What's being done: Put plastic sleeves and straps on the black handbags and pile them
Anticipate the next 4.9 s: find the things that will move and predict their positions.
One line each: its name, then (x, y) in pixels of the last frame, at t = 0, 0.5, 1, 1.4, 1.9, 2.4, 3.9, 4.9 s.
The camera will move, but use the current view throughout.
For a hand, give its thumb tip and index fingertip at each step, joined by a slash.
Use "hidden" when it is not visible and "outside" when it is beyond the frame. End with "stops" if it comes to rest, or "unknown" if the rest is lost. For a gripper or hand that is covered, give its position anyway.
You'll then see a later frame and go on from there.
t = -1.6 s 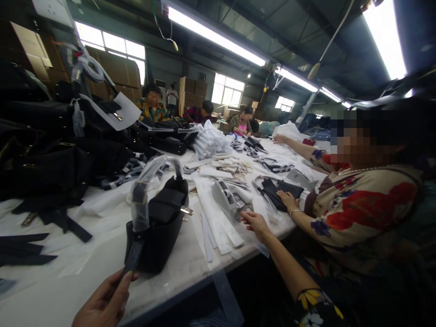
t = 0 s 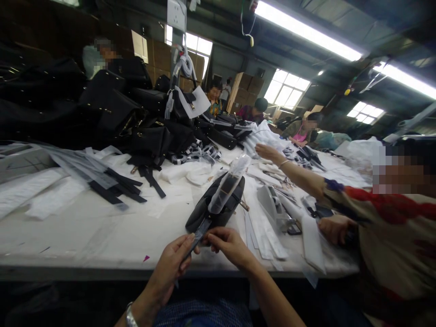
black handbag with plastic-sleeved strap: (217, 204) (218, 204) (218, 202) (213, 204) (211, 201) (211, 203) (222, 203) (227, 198)
left hand: (195, 236)/(199, 249) (199, 237)/(197, 254) (200, 239)/(199, 259) (196, 237)/(197, 253) (195, 236)/(197, 251) (190, 236)/(192, 247) (220, 208)/(198, 187) (206, 209)/(203, 194)
right hand: (208, 236)/(203, 239) (203, 233)/(197, 234) (195, 235)/(191, 233) (200, 232)/(194, 227) (190, 225)/(173, 214) (209, 240)/(196, 247) (228, 252)/(223, 259) (236, 218)/(228, 213)

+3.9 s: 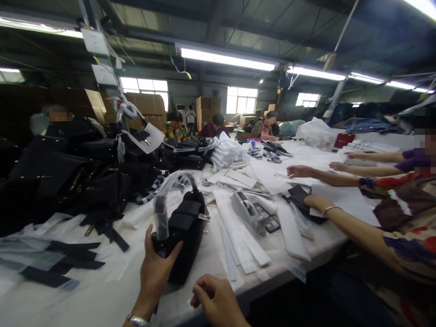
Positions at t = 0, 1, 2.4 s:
black handbag with plastic-sleeved strap: (181, 232) (181, 226) (179, 221)
left hand: (178, 239)/(152, 226) (155, 249)/(145, 234) (175, 234)/(174, 238)
right hand: (194, 288)/(193, 299) (192, 245)/(188, 241) (182, 239)/(179, 234)

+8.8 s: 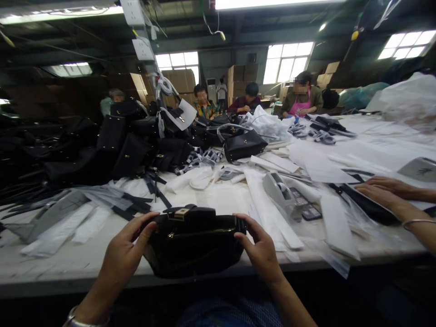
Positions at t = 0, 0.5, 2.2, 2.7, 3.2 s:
black strap in clear plastic sleeve: hidden hidden (130, 201) (128, 200) (120, 158)
left hand: (158, 224)/(160, 213) (177, 230)/(188, 218) unknown
right hand: (236, 232)/(237, 217) (222, 252)/(218, 238) unknown

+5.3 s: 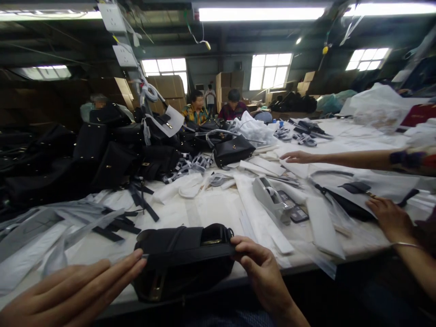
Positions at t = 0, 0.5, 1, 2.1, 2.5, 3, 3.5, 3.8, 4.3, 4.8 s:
black handbag with gold clasp: (183, 261) (183, 261) (183, 261) (179, 268) (180, 264) (178, 264) (178, 265) (176, 267) (181, 271) (195, 269)
black strap in clear plastic sleeve: (184, 256) (180, 288) (214, 315) (232, 238) (229, 236) (228, 236) (227, 237) (228, 241) (227, 240) (221, 240)
right hand: (238, 256)/(237, 248) (236, 271)/(234, 257) (238, 292)/(234, 289) (223, 244)/(228, 232) (219, 242)/(225, 231) (218, 242)/(224, 232) (216, 244)/(223, 236) (217, 241)/(222, 234) (228, 247)/(226, 238) (225, 242)/(224, 241)

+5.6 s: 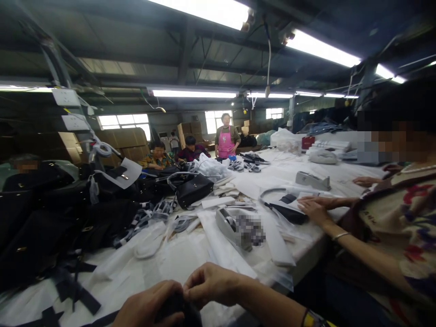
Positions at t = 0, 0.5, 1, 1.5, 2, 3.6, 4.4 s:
black handbag with gold clasp: (174, 316) (177, 325) outside outside outside outside outside
black strap in clear plastic sleeve: (181, 296) (187, 299) (197, 299) (181, 294) (182, 286) (179, 293) (172, 308)
left hand: (176, 319)/(182, 304) (177, 308)/(181, 296) (177, 309)/(177, 291) (175, 313)/(174, 291) (185, 294)/(170, 291) unknown
right hand: (185, 301)/(185, 297) (207, 298)/(203, 300) (227, 301)/(225, 301) (188, 303)/(190, 300) (193, 301)/(190, 295) (184, 313)/(185, 303) (179, 321)/(181, 311)

